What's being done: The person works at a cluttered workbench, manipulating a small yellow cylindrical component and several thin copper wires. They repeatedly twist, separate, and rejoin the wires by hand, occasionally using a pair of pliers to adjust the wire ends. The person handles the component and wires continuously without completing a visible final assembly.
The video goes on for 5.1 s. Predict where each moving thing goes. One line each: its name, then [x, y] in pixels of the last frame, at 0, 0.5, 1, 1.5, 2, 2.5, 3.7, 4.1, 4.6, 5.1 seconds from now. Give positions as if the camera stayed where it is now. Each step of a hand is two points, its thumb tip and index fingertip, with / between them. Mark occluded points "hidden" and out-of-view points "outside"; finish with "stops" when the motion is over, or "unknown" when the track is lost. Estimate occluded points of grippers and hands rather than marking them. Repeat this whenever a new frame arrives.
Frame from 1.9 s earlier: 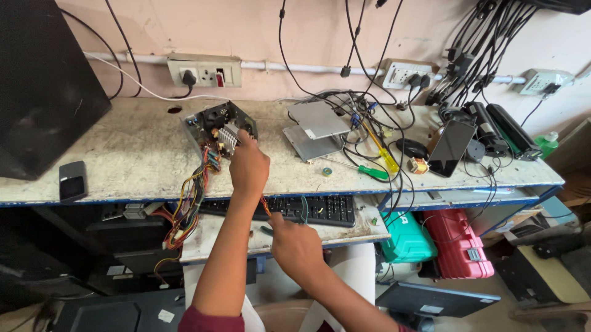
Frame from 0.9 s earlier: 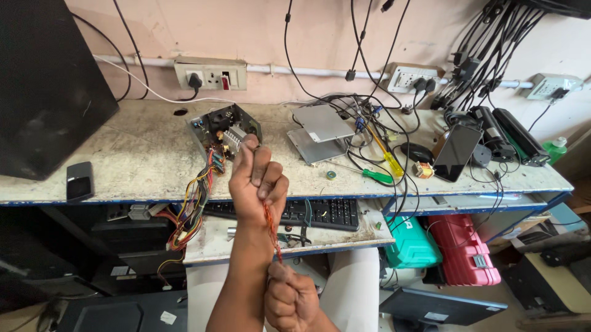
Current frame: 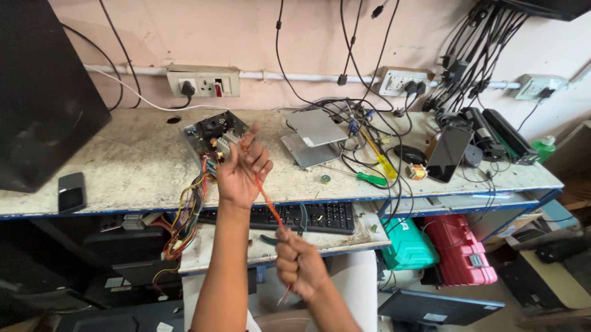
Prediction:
twisted copper wire bundle: [271, 206] [269, 203] [271, 197] [278, 203] [268, 207] [280, 218] [290, 201] [290, 200] [303, 218] [293, 206]
left hand: [233, 139]/[258, 131] [251, 127]/[255, 131] [252, 137]/[258, 140] [249, 130]/[260, 130] [248, 139]/[246, 132] [258, 131]/[270, 133] [259, 140]/[281, 138] [254, 140]/[275, 138] [264, 143]/[282, 150] [262, 138]/[273, 148]
right hand: [290, 234]/[287, 239] [281, 231]/[275, 237] [291, 230]/[286, 220] [301, 238]/[294, 248] [280, 238]/[281, 247] [302, 230]/[278, 221] [295, 228]/[300, 226] [292, 232]/[303, 226] [319, 212]/[317, 211] [310, 230]/[306, 231]

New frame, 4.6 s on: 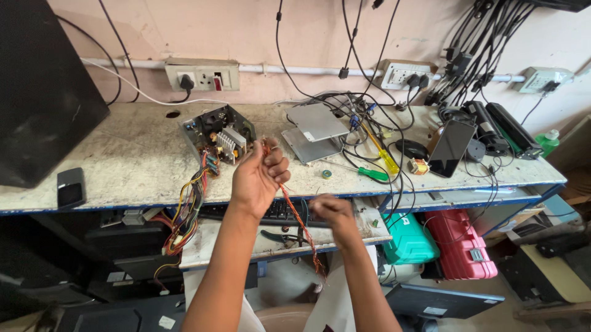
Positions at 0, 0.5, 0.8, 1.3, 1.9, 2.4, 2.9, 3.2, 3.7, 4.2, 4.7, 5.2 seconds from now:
twisted copper wire bundle: [296, 215] [286, 203] [312, 201] [294, 205] [293, 213] [281, 190] [280, 193] [285, 210] [279, 200] [268, 206] [269, 206] [259, 205]
left hand: [255, 141]/[274, 147] [252, 135]/[264, 145] [272, 137]/[284, 148] [257, 145]/[270, 155] [228, 146]/[244, 144] [223, 149]/[240, 149] [219, 145]/[237, 147] [226, 142]/[243, 149] [234, 148]/[253, 157] [238, 147]/[251, 155] [252, 154]/[273, 150] [246, 153]/[263, 149]
right hand: [314, 208]/[312, 207] [305, 227]/[301, 227] [307, 219]/[298, 215] [318, 216]/[317, 221] [287, 232]/[279, 232] [298, 210]/[298, 194] [286, 210]/[291, 197] [314, 198]/[304, 208] [286, 219]/[292, 208] [309, 208]/[302, 208] [360, 127]/[366, 116] [411, 91]/[410, 85]

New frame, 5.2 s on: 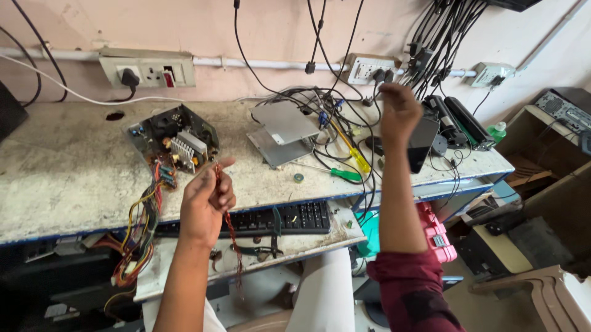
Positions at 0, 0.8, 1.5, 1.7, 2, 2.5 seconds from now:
twisted copper wire bundle: [231, 226] [250, 242] [241, 242] [252, 248] [248, 247] [243, 261]
thin single wire strand: hidden [279, 206] [280, 215] [276, 221] [264, 232] [269, 259]
left hand: [211, 168]/[231, 161] [276, 188]/[280, 181] [220, 181]/[235, 180] [267, 216]/[248, 179] [246, 188]/[237, 188] [201, 178]/[222, 195]
right hand: [384, 92]/[383, 86] [294, 218]/[285, 220] [294, 222]/[289, 219] [290, 225]/[287, 224] [286, 236]/[284, 231] [291, 257]/[290, 256]

